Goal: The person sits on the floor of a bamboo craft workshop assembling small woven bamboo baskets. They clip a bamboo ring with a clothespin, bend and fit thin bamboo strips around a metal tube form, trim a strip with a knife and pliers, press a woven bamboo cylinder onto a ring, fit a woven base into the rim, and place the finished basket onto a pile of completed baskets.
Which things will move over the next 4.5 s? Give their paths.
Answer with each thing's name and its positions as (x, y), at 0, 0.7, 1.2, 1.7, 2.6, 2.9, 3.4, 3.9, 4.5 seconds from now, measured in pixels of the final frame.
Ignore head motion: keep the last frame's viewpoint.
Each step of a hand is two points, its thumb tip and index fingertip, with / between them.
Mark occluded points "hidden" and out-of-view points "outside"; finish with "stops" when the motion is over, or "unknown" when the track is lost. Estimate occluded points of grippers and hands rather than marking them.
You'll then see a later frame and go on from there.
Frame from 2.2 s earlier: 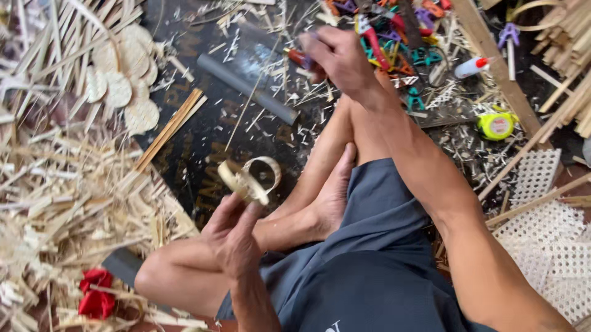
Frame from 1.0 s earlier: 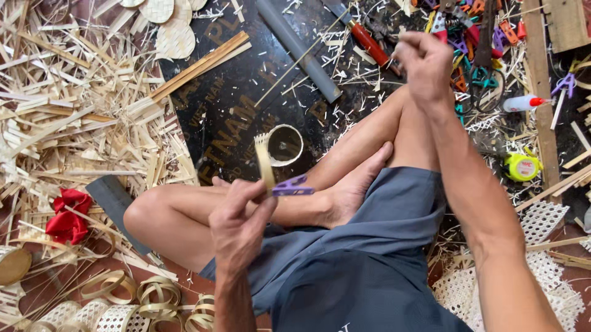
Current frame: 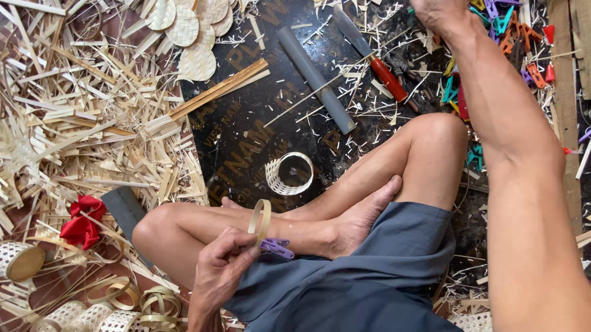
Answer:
thin bamboo ring: (260, 223) (315, 230) (310, 246) (326, 271) (320, 281) (318, 278) (307, 226) (309, 220) (192, 145)
purple clothespin: (276, 248) (322, 268) (322, 283) (331, 309) (339, 280) (335, 274) (287, 219) (291, 209) (211, 132)
teal clothespin: (412, 10) (423, 132) (374, 158) (312, 260) (304, 242) (303, 238) (279, 195) (294, 185) (182, 133)
left hand: (258, 250)/(258, 241) (306, 256)/(312, 243) (306, 266)/(298, 241) (313, 285)/(290, 257) (298, 263)/(300, 244) (299, 258)/(298, 239) (269, 228)/(282, 217) (274, 216)/(285, 208) (348, 163)/(368, 178)
right hand: (424, 14)/(424, 11) (428, 133)/(438, 126) (369, 156)/(372, 137) (317, 255)/(298, 221) (334, 256)/(317, 247) (323, 255)/(308, 245) (336, 194)/(321, 190) (342, 195)/(342, 211) (461, 168)/(460, 162)

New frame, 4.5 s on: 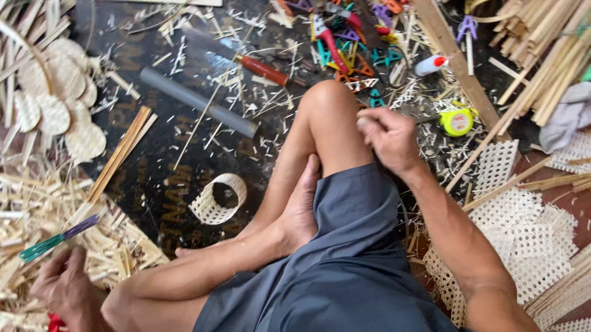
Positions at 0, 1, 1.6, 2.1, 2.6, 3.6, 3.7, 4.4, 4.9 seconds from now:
thin bamboo ring: (65, 251) outside hidden hidden hidden hidden hidden hidden hidden
teal clothespin: (42, 248) outside hidden hidden hidden hidden hidden hidden hidden
thin bamboo ring: hidden (323, 133) (249, 216) (270, 244) (261, 224) (262, 223) (250, 219) (243, 199) (239, 186)
purple clothespin: hidden (287, 117) (234, 224) (279, 254) hidden hidden hidden hidden hidden
yellow clothespin: hidden (341, 94) (271, 230) (261, 228) hidden hidden hidden hidden hidden
left hand: (245, 176)/(274, 178) (93, 232)/(105, 214) (239, 256)/(238, 253) (273, 270)/(272, 266) (250, 247)/(256, 231) (240, 235)/(241, 223) (236, 240)/(231, 231) (226, 224)/(224, 210) (222, 207)/(203, 203)
right hand: (369, 117)/(366, 112) (330, 170)/(341, 166) (283, 228)/(282, 222) (271, 242)/(248, 221) unknown

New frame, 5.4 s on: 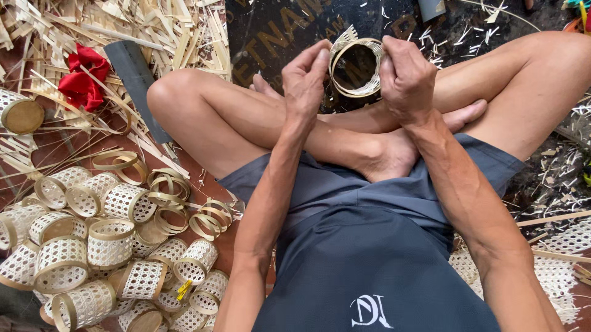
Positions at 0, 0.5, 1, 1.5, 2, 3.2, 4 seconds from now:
thin bamboo ring: (356, 67) (362, 68) (358, 36) (355, 35) (349, 40) (359, 38) (358, 37)
woven bamboo cylinder: (356, 65) (361, 67) (358, 33) (355, 33) (353, 36) (360, 35) (358, 35)
left hand: (324, 47)/(327, 36) (345, 55)/(342, 44) (348, 11)/outside (344, 5)/(358, 1) (343, 2)/(357, 3) (333, 35)/(333, 23) (332, 21)/outside
right hand: (386, 51)/(386, 37) (381, 44)/(383, 36) (372, 6)/(376, 0) (374, 3)/outside (370, 4)/(373, 11) (384, 32)/(388, 30) (378, 11)/(378, 7)

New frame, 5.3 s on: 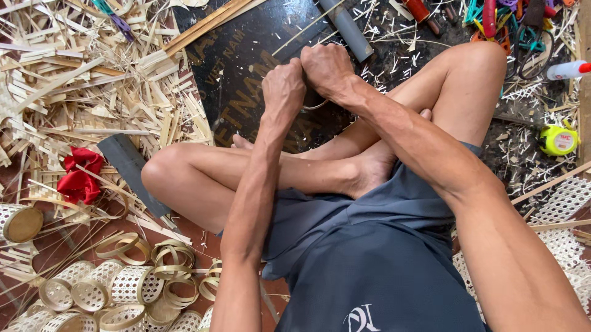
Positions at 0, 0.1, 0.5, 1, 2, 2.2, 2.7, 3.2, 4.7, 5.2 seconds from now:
grey tube: (346, 28) (346, 28) (346, 28) (346, 28) (346, 28) (346, 28) (346, 28) (346, 28) hidden (311, 113)
flat bamboo strip: hidden hidden hidden hidden hidden hidden (219, 14) (210, 27) (474, 21) (450, 74)
left hand: (295, 69)/(295, 72) (295, 69)/(295, 71) (296, 70)/(296, 71) (295, 67)/(295, 72) (294, 100)/(291, 103) (286, 103)/(284, 105) (264, 96)/(263, 96) (267, 84)/(269, 85) unknown
right hand: (309, 61)/(312, 60) (310, 61)/(314, 60) (317, 62)/(318, 54) (333, 74)/(326, 74) (336, 87)/(340, 84) (353, 69)/(350, 70) (319, 19)/(317, 20) (240, 9)/(245, 5) (431, 38)/(432, 26) (435, 67)/(427, 66)

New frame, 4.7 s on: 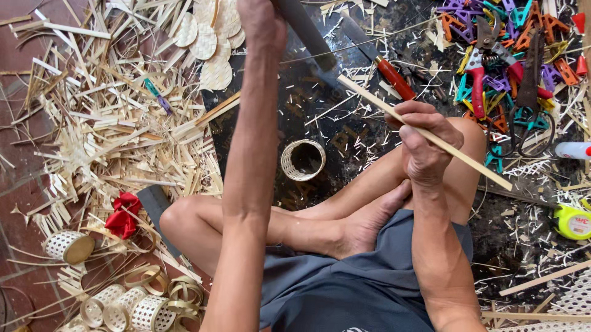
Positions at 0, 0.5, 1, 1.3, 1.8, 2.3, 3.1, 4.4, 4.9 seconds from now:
grey tube: hidden (274, 199) (302, 237) (295, 244) (296, 271) (303, 282) (318, 302) (333, 269) (311, 283)
flat bamboo strip: (425, 133) (395, 183) (364, 264) (344, 314) (315, 243) (239, 276) (289, 320) (327, 273) (301, 287)
right hand: (408, 128)/(408, 118) (405, 159)/(400, 155) (369, 242)/(369, 232) (371, 309)/(364, 288) (366, 191)/(356, 192) (266, 290)/(279, 263) (344, 279)/(327, 278) (342, 282)/(332, 231) (304, 294)/(296, 262)

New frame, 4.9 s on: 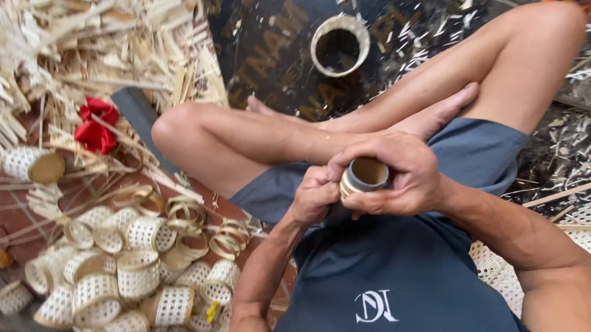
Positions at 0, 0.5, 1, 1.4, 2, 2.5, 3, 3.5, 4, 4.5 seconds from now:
grey tube: (358, 188) (326, 158) (110, 51) (144, 65) stops
flat bamboo strip: (349, 191) (342, 137) (325, 120) (310, 113) (313, 136) (309, 138) (346, 119) (290, 136) (280, 147) (276, 152)
dark metal scissors: outside outside outside outside outside outside (424, 117) (376, 143) (369, 164) (362, 181)
left hand: (334, 190)/(355, 190) (320, 147)/(348, 148) (115, 15)/(113, 17) (156, 56)/(169, 52) (294, 147)/(303, 145) (306, 122)/(307, 104) (343, 124)/(350, 111) (336, 141)/(337, 129) (327, 163)/(330, 161) (321, 181)/(316, 178)
right hand: (349, 199)/(344, 163) (349, 158)/(344, 88) (323, 146)/(322, 130) (305, 127)/(306, 110) outside outside (421, 162)/(414, 149) (393, 160)/(392, 152) (390, 186)/(387, 187) (385, 206)/(389, 206)

